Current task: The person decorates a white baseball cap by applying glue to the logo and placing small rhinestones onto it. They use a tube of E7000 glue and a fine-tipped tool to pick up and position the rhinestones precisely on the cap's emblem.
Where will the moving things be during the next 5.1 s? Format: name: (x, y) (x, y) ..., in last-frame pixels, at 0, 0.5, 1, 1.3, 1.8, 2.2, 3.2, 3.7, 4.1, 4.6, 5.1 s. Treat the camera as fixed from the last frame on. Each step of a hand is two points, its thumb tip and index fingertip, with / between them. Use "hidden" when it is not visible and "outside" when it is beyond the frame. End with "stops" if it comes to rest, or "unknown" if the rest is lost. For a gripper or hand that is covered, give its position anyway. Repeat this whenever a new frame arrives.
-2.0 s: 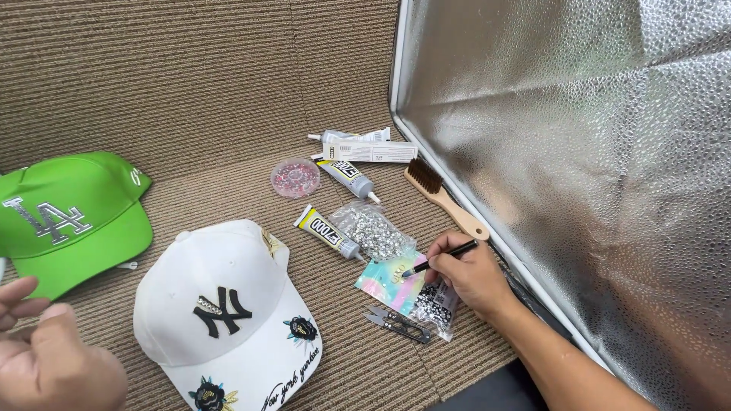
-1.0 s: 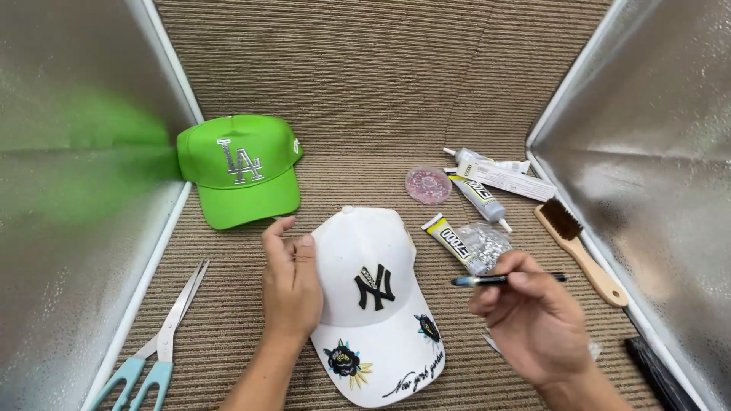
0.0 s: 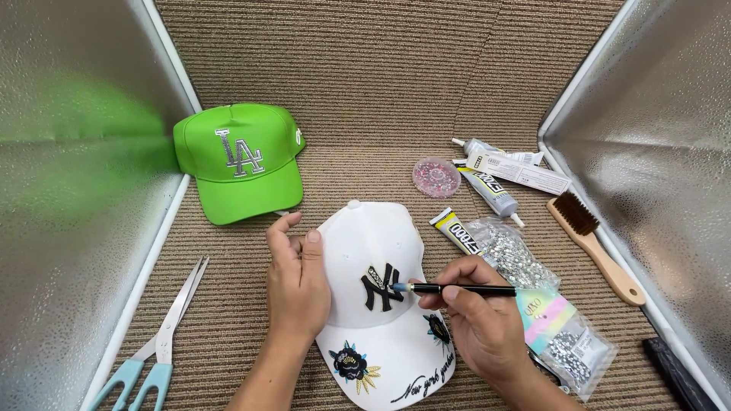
black rhinestone picker pen with blue tip: (453, 289) (450, 289) (450, 290) (449, 290) (450, 290) (449, 291) (449, 290) (449, 289) (543, 262) outside (589, 291)
right hand: (448, 288)/(442, 282) (445, 288)/(439, 282) (443, 290)/(437, 283) (442, 292)/(437, 284) (443, 292)/(437, 283) (443, 291)/(437, 283) (444, 291)/(439, 284) (442, 290)/(437, 283) (536, 266)/(525, 252) outside (563, 294)/(560, 289)

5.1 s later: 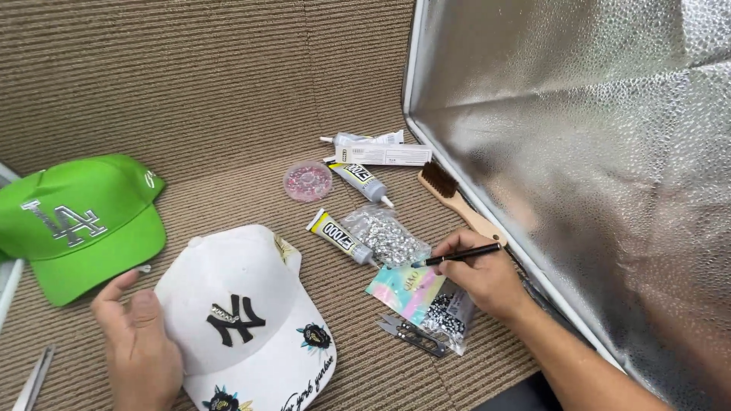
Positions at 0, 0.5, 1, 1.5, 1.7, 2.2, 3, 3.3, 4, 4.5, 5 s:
black rhinestone picker pen with blue tip: (457, 256) (452, 258) (451, 262) (455, 260) (451, 262) (459, 257) (455, 267) (450, 272) stops
left hand: (136, 292)/(136, 281) (136, 294)/(133, 281) (138, 291)/(133, 279) (138, 292)/(131, 280) (134, 293)/(120, 279) (382, 367)/(395, 329) (398, 327)/(406, 277) (410, 333)/(418, 287) (412, 336)/(418, 287) (407, 337)/(410, 288) (415, 341)/(416, 289)
right hand: (436, 266)/(435, 262) (434, 268)/(433, 267) (438, 271)/(437, 272) (442, 263)/(446, 269) (438, 268)/(441, 273) (446, 262)/(445, 266) (441, 273)/(437, 276) (434, 281)/(432, 281) stops

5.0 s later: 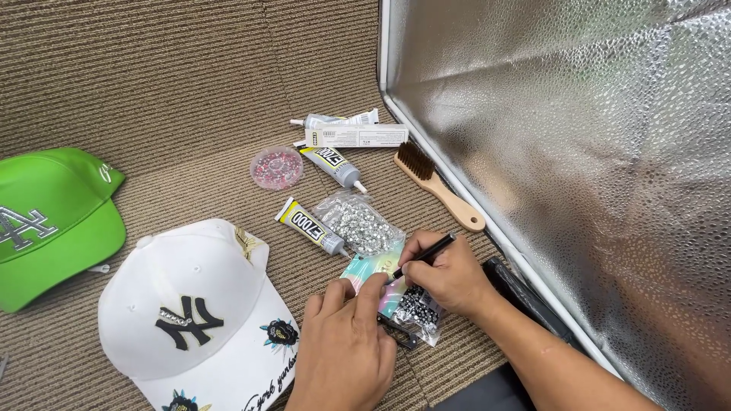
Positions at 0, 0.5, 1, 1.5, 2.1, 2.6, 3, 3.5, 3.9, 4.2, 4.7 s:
black rhinestone picker pen with blue tip: (420, 258) (417, 250) (415, 249) (423, 244) (424, 252) (433, 236) (436, 228) (433, 227) (417, 255) (414, 256) (422, 252)
left hand: (383, 329)/(383, 276) (364, 319)/(364, 271) (384, 291)/(367, 254) (378, 294)/(374, 254) (375, 296)/(374, 253) (386, 294)/(365, 258) (390, 288)/(383, 239) (338, 299)/(370, 223) (355, 297)/(364, 238) (371, 300)/(360, 236) (355, 268)/(327, 211)
right hand: (405, 268)/(400, 269) (402, 259)/(401, 262) (397, 252)/(408, 278) (404, 244)/(411, 255) (408, 255)/(407, 260) (416, 236)/(416, 239) (421, 224)/(412, 225) (418, 226)/(410, 226) (404, 265)/(401, 266) (399, 266)/(397, 270) (407, 259)/(402, 262)

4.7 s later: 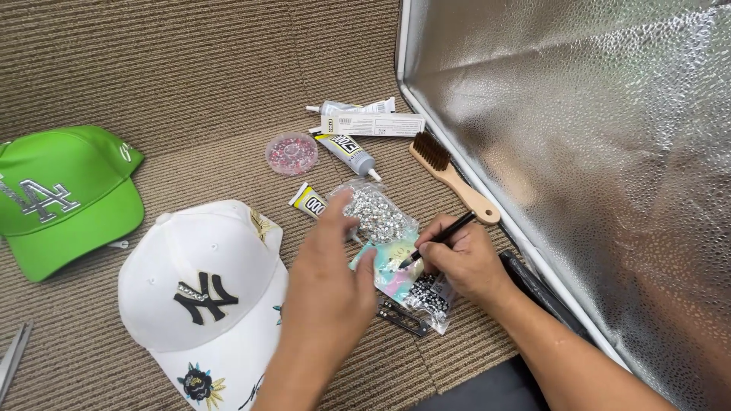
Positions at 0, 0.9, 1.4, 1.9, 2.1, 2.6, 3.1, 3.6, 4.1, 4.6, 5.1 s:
black rhinestone picker pen with blue tip: (437, 241) (329, 215) (257, 257) (241, 273) (241, 274) (237, 275) (228, 276) (236, 274) (226, 277) (227, 275) (264, 225)
left hand: (372, 252)/(347, 193) (75, 283)/(103, 226) (92, 277)/(106, 233) (99, 275)/(106, 235) (97, 277)/(103, 235) (94, 277)/(98, 236) (92, 278)/(94, 236) (89, 278)/(93, 235) (91, 279)/(90, 236) (91, 278)/(91, 237) (86, 282)/(85, 235)
right hand: (422, 248)/(417, 251) (353, 214)/(338, 219) (265, 260)/(261, 256) (243, 275)/(238, 274) (242, 276)/(239, 277) (237, 279)/(233, 278) (229, 281)/(224, 280) (236, 279)/(234, 278) (228, 281)/(225, 278) (229, 281)/(224, 280) (288, 228)/(279, 226)

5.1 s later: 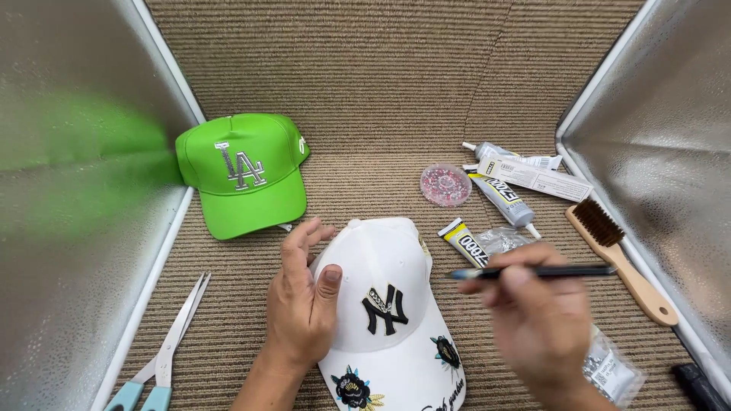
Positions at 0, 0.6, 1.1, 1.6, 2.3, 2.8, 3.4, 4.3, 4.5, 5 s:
black rhinestone picker pen with blue tip: (531, 273) (445, 291) stops
E7000 glue tube: (466, 244) (466, 244) (469, 247) (613, 205) (477, 327) (467, 330) stops
left hand: (333, 268)/(315, 221) (326, 279)/(314, 217) stops
right hand: (515, 274)/(501, 268) (504, 270)/(509, 292) (456, 273)/(491, 262) (601, 207)/(574, 178) (417, 323)/(427, 306) (404, 328)/(410, 308) (404, 329)/(410, 312) (403, 326)/(406, 311) stops

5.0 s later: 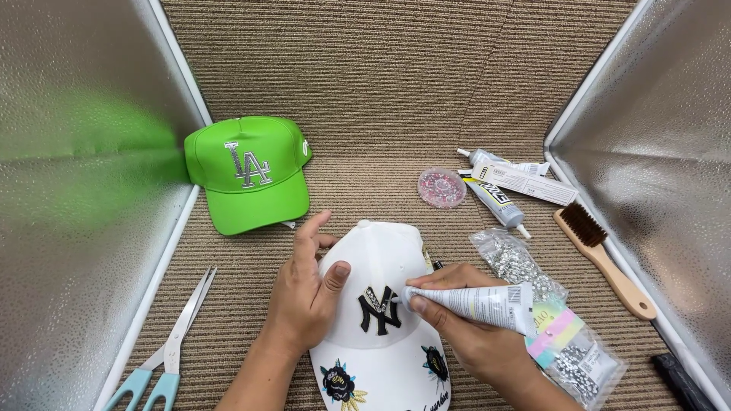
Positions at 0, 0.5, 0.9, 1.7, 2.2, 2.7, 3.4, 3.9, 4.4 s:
E7000 glue tube: (468, 304) (469, 302) (471, 300) (473, 296) (473, 295) (475, 293) (475, 287) (486, 282) hidden
right hand: (412, 302)/(414, 291) (414, 299)/(414, 287) (415, 297)/(416, 284) (419, 293)/(419, 280) (419, 293)/(419, 279) (421, 292)/(422, 278) (422, 286)/(426, 274) (440, 283)/(445, 273) unknown

